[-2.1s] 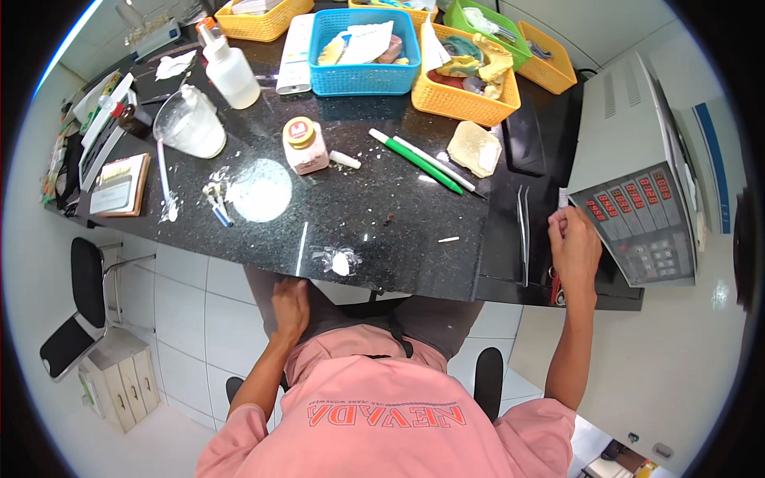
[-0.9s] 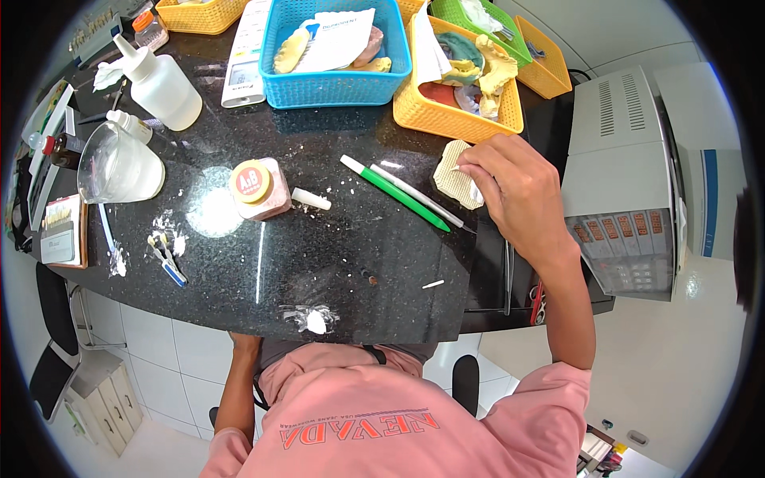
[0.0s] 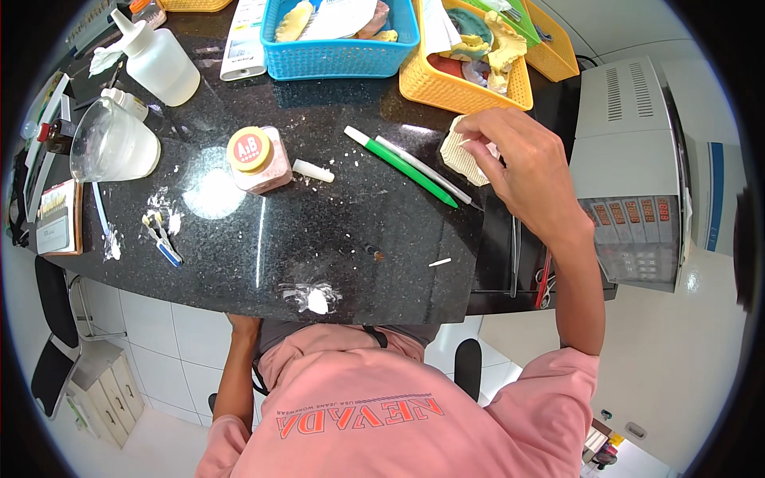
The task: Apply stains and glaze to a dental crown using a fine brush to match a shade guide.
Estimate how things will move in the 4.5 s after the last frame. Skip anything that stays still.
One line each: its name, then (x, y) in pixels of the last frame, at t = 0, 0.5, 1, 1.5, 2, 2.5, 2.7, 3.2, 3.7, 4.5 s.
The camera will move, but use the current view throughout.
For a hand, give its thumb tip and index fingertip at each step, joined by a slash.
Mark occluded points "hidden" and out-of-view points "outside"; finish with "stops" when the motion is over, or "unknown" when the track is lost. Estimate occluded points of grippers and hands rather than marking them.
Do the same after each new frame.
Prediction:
small ivory dental bridge: hidden hidden (436, 72) (436, 72) (436, 72) (436, 72) (436, 72) (436, 72) (432, 65) (500, 126)
thin white firing peg: (440, 262) (436, 260) (481, 131) (473, 130) (474, 132) (474, 132) (474, 132) (474, 132) (474, 132) hidden
left hand: (256, 286)/(248, 275) (256, 283)/(247, 272) (256, 298)/(250, 286) (252, 294)/(247, 285) (252, 287)/(249, 279) (237, 284)/(238, 276) (239, 283)/(237, 276) (239, 286)/(233, 279) (236, 274)/(228, 267) (219, 269)/(218, 270)
right hand: (472, 144)/(472, 131) (454, 257)/(460, 249) (493, 132)/(493, 118) (484, 132)/(486, 119) (548, 108)/(552, 109) (548, 69)/(554, 67) (529, 47)/(533, 35) (451, 80)/(452, 74) (434, 70)/(437, 65) (503, 122)/(491, 111)

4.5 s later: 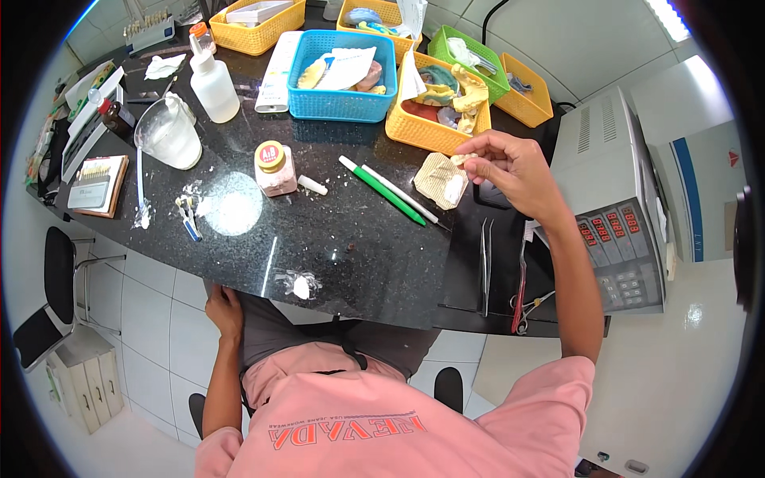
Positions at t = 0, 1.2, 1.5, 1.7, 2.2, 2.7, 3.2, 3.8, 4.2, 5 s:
small ivory dental bridge: (461, 159) (435, 170) stops
left hand: (224, 282)/(223, 283) (222, 283)/(222, 284) (222, 283)/(222, 285) (221, 282)/(221, 283) (281, 291)/(277, 280) (315, 358)/(309, 347) (314, 399)/(311, 384) (298, 318)/(297, 298) outside/(232, 462) (71, 290)/(152, 371)
right hand: (466, 158)/(460, 150) (445, 167)/(439, 158) (447, 169)/(438, 156) (468, 162)/(457, 147) (439, 376)/(455, 374) (430, 400)/(453, 372) (415, 412)/(442, 388) (408, 378)/(420, 378) (404, 372)/(410, 360) (414, 368)/(419, 359)

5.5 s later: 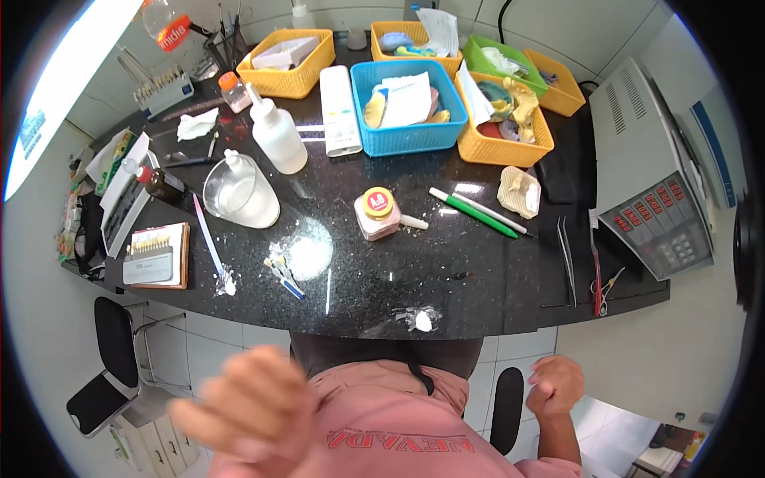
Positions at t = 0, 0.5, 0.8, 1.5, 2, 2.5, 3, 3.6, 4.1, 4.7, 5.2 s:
small ivory dental bridge: (512, 190) (512, 190) (512, 190) (513, 180) (540, 165) (519, 215) (513, 258) (515, 260) (514, 252) (490, 251) (501, 249)
yellow horseshoe-shaped dental cast: (525, 104) (525, 104) (525, 104) (525, 104) (525, 104) (525, 104) (525, 104) (518, 99) (507, 124) (341, 294) (362, 274)
left hand: outside/(250, 437) (256, 381)/(293, 313) (278, 325)/(298, 271) (319, 283)/(331, 264) (323, 278)/(335, 259) (340, 268)/(346, 242) (496, 47)/(487, 39) (515, 66)/(513, 63) (481, 107)/(450, 65) (350, 305)/(340, 272) (381, 287)/(358, 253)
right hand: (533, 362)/(533, 367) (580, 218)/(579, 216) (544, 178)/(537, 165) (524, 182)/(516, 173) (546, 167)/(541, 155) (530, 219)/(523, 202) (506, 262)/(508, 249) (508, 266)/(510, 252) (510, 250)/(510, 238) (498, 252)/(499, 240) (508, 250)/(507, 233)

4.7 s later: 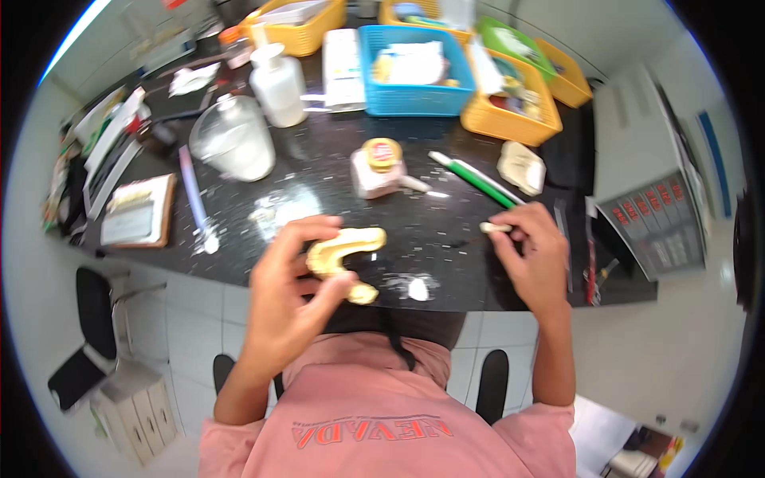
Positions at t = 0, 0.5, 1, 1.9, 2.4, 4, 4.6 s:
yellow horseshoe-shaped dental cast: (335, 257) (359, 238) (369, 228) (344, 239) stops
pink-purple plastic spatula: (194, 194) (194, 194) (194, 194) (197, 141) (171, 192) (494, 247) (456, 303)
left hand: (344, 269)/(337, 232) (378, 253)/(358, 214) (386, 246)/(354, 208) (207, 173)/(195, 171) (206, 205)/(198, 186) (188, 228)/(182, 209) (278, 277)/(284, 262)
right hand: (499, 231)/(502, 219) (509, 231)/(509, 214) (516, 231)/(517, 215) (593, 216)/(594, 189) (241, 213)/(205, 166) (553, 228)/(538, 203) (489, 320)/(478, 297)

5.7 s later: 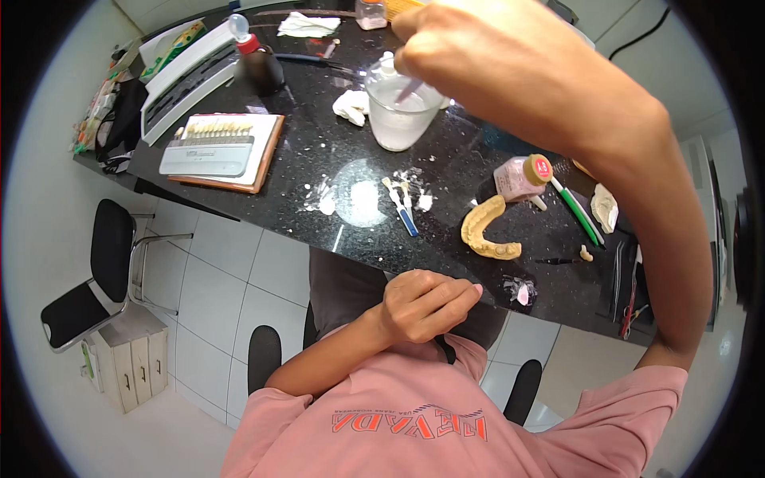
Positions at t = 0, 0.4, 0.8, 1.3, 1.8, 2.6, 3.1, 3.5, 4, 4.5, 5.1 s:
pink-purple plastic spatula: (410, 88) (558, 292) (524, 311) (554, 292) (405, 87) (563, 293) (527, 310) (531, 307) (525, 311) (527, 318) (450, 76)
left hand: (456, 286)/(470, 283) (442, 284)/(466, 278) (437, 281)/(455, 281) (440, 286)/(459, 284) (454, 288)/(471, 288) (451, 288)/(466, 287) (428, 285)/(454, 289) (442, 287)/(459, 289) (445, 287)/(461, 291) (447, 286)/(463, 288) (451, 285)/(471, 288)
right hand: (470, 70)/(471, 64) (587, 300)/(589, 281) (541, 327)/(545, 308) (574, 305)/(577, 286) (457, 52)/(459, 44) (592, 314)/(594, 292) (548, 327)/(551, 309) (551, 323)/(551, 304) (546, 328)/(545, 308) (546, 337)/(546, 317) (524, 75)/(499, 47)

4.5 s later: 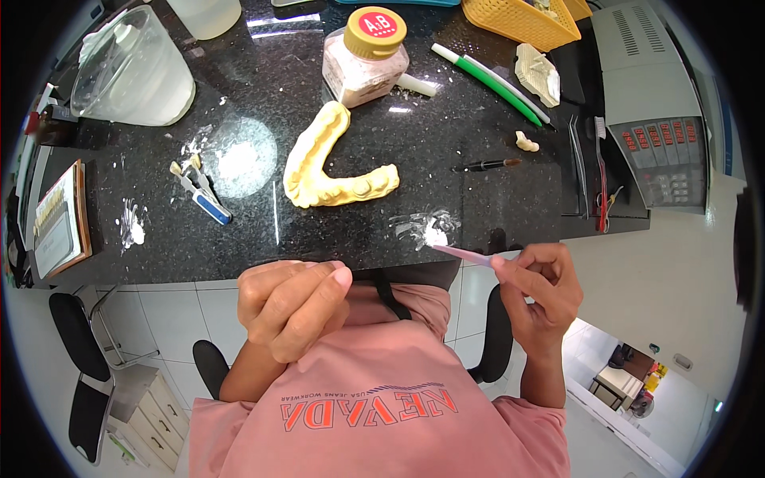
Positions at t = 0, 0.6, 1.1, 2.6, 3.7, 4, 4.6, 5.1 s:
pink-purple plastic spatula: (471, 256) (119, 13) outside (473, 251) (455, 249) (519, 256) (133, 56) (492, 134)
left hand: (328, 262)/(342, 266) (338, 256)/(359, 258) (351, 269)/(358, 264) (314, 261)/(341, 268) (310, 259)/(345, 265) (326, 262)/(356, 263) (354, 269)/(363, 261) (327, 261)/(353, 266)

